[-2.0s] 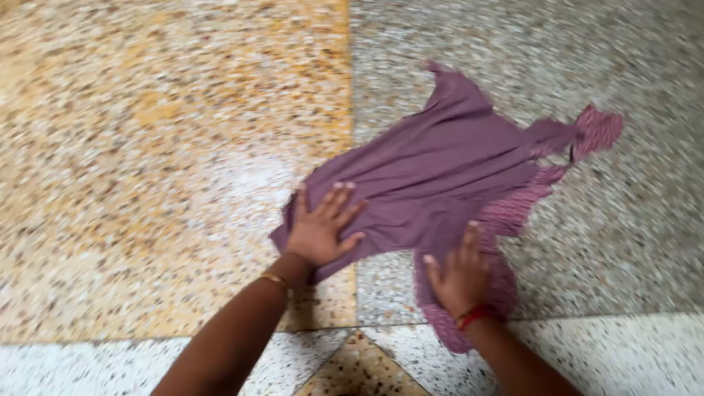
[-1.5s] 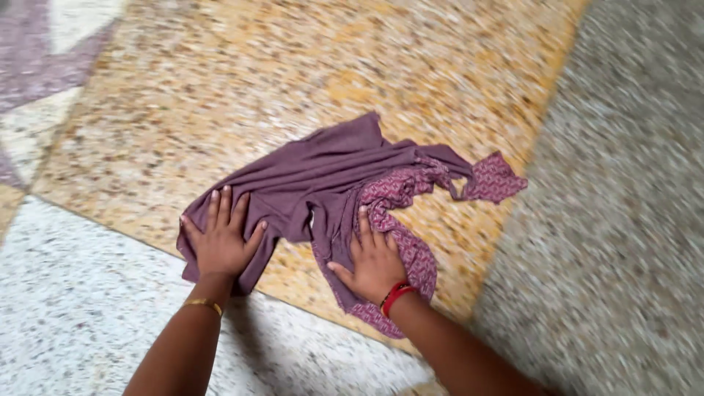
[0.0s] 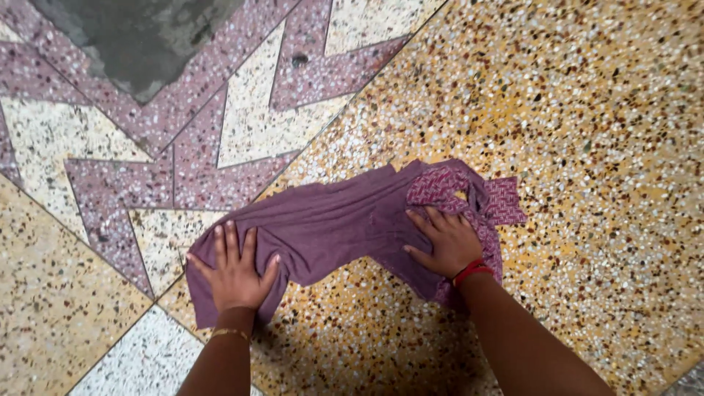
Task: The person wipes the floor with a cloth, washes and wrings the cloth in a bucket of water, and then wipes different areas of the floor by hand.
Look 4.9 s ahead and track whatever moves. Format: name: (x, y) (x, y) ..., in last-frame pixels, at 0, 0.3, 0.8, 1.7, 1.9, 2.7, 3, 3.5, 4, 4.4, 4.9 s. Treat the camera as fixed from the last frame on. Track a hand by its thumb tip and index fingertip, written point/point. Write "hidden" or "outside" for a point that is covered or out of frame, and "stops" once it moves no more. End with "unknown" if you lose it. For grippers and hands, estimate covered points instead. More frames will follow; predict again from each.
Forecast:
purple cloth with patterned trim: (352, 220) (348, 221) (349, 233) (329, 298) (332, 291) (381, 375) outside outside outside outside (392, 378)
left hand: (277, 258)/(251, 227) (275, 259)/(251, 228) (274, 265)/(249, 232) (266, 268)/(241, 231) (263, 264)/(240, 229) (331, 366)/(322, 338) outside/(420, 374) outside outside outside/(486, 395) (299, 345)/(285, 306)
right hand: (407, 250)/(410, 211) (408, 252)/(410, 213) (407, 267)/(425, 236) (318, 390)/(351, 371) (313, 390)/(348, 371) outside outside outside outside outside outside

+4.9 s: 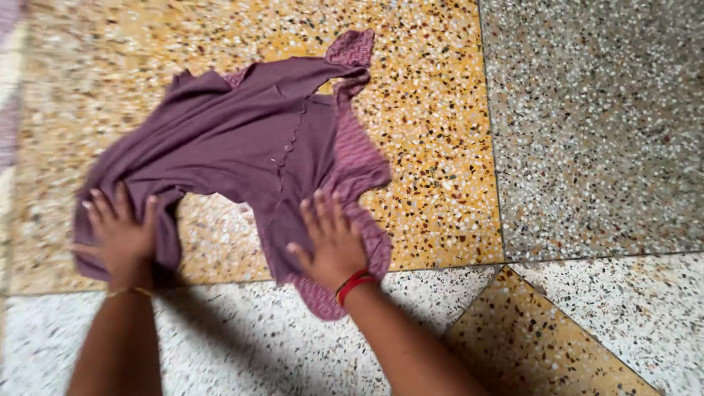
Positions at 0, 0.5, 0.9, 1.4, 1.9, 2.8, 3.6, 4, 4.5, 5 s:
purple cloth with patterned trim: (253, 154) (299, 191) (373, 194) (382, 211) (392, 275) outside outside outside outside outside
left hand: (155, 199)/(118, 183) (301, 226)/(277, 201) (397, 257)/(370, 231) (382, 304)/(388, 274) (372, 379)/(369, 349) outside outside unknown
right hand: (291, 246)/(308, 200) (385, 279)/(380, 243) (473, 222)/(470, 186) (465, 224)/(464, 186) (472, 277)/(466, 256) outside outside outside outside/(314, 391) outside

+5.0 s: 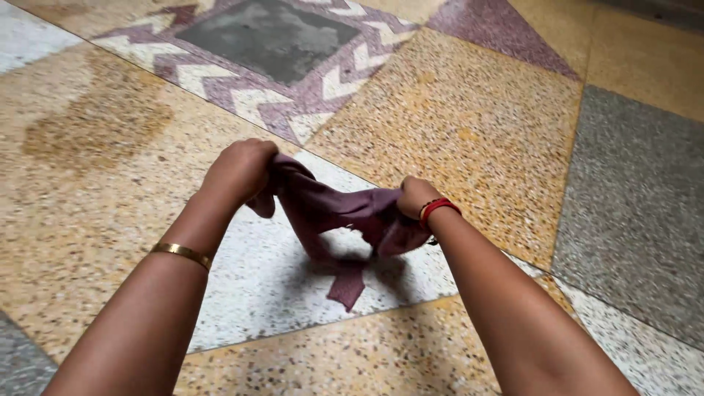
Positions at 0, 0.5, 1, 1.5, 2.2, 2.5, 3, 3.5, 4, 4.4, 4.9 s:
purple cloth with patterned trim: (336, 215) (117, 166) outside outside hidden outside outside outside outside outside outside
left hand: (265, 173)/(268, 165) outside outside outside unknown
right hand: (405, 200)/(404, 194) (245, 111)/(234, 104) outside outside unknown

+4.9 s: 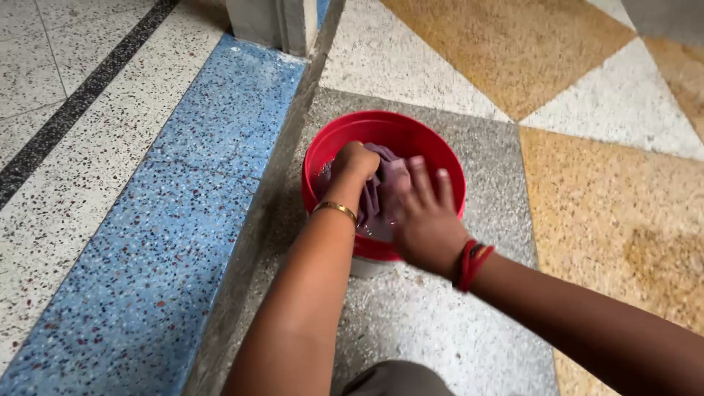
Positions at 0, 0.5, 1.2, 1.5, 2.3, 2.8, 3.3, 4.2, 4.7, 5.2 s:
purple cloth with patterned trim: (380, 181) (379, 158) (383, 151) (400, 167) (400, 159) (406, 154) (409, 174) (411, 178) (389, 165) (391, 162)
left hand: (371, 149)/(366, 150) (359, 146)/(359, 147) (364, 110)/(372, 118) (374, 130)/(350, 110) (356, 113)/(369, 103) (341, 84)/(352, 88) (426, 130)/(410, 115) (424, 142)/(413, 118) (370, 123)/(363, 101) (385, 106)/(376, 107)
right hand: (395, 226)/(375, 183) (402, 240)/(374, 227) (413, 189)/(398, 167) (432, 110)/(428, 129) (429, 130)/(429, 128) (451, 90)/(432, 88) (415, 123)/(410, 117) (426, 127)/(414, 114) (429, 110)/(419, 115) (422, 114)/(407, 90)

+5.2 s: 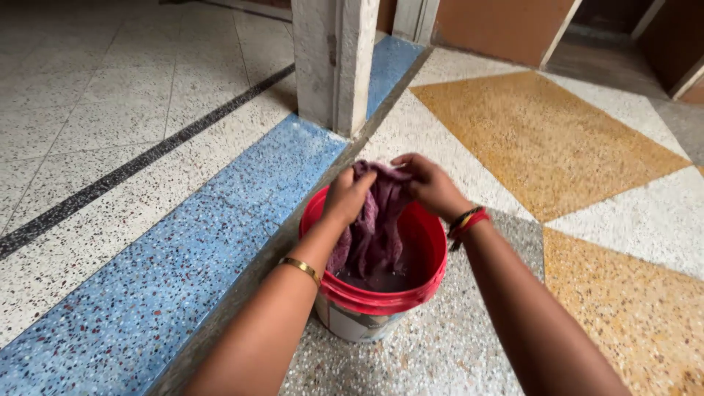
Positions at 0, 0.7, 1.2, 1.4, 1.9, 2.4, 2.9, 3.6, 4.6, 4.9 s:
purple cloth with patterned trim: (374, 220) (368, 238) (368, 244) (370, 244) (374, 226) (376, 226) (383, 223) (344, 241) (384, 202) (371, 249)
left hand: (372, 171)/(370, 174) (373, 179)/(373, 183) (371, 182)/(375, 183) (372, 183)/(352, 165) (363, 170)/(359, 150) (391, 188)/(378, 173) (378, 169)/(385, 181) (373, 266)/(370, 250) (337, 200)/(324, 180) (368, 271)/(361, 256)
right hand: (407, 184)/(396, 163) (367, 232)/(372, 155) (356, 234)/(364, 164) (361, 230)/(365, 172) (381, 190)/(374, 175) (378, 213)/(376, 180) (396, 195)/(392, 167) (372, 260)/(372, 253) (416, 131)/(421, 125) (371, 227)/(379, 227)

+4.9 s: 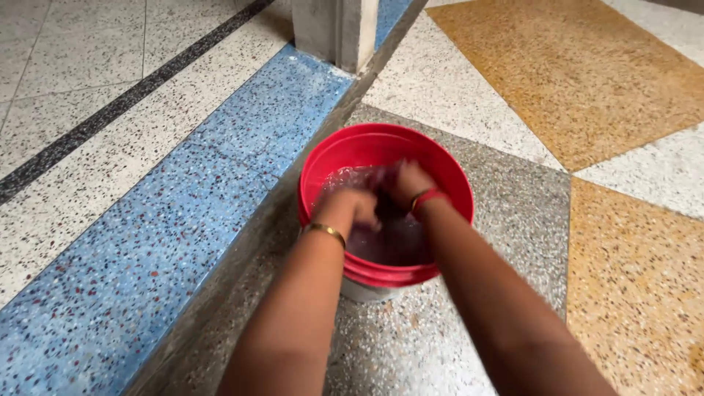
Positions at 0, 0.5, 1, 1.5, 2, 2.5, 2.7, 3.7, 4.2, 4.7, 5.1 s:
purple cloth with patterned trim: (383, 204) (384, 225) (414, 146) (386, 220) (386, 250) (412, 186) (408, 153) (384, 192) (400, 170) (382, 229) (381, 184)
left hand: (379, 227)/(372, 210) (365, 236)/(361, 207) (375, 193)/(372, 180) (371, 154)/(368, 141) (364, 234)/(357, 222) (362, 198)/(355, 197) (357, 144)/(362, 142) (355, 185)/(358, 168) (352, 185)/(358, 172) (344, 177)/(347, 166) (352, 170)/(351, 167)
right hand: (383, 179)/(391, 178) (384, 225)/(371, 222) (451, 42)/(455, 36) (396, 169)/(394, 166) (387, 246)/(376, 237) (499, 115)/(487, 107) (541, 53)/(537, 27) (392, 232)/(377, 229) (432, 123)/(418, 111) (376, 205)/(359, 200) (405, 153)/(387, 147)

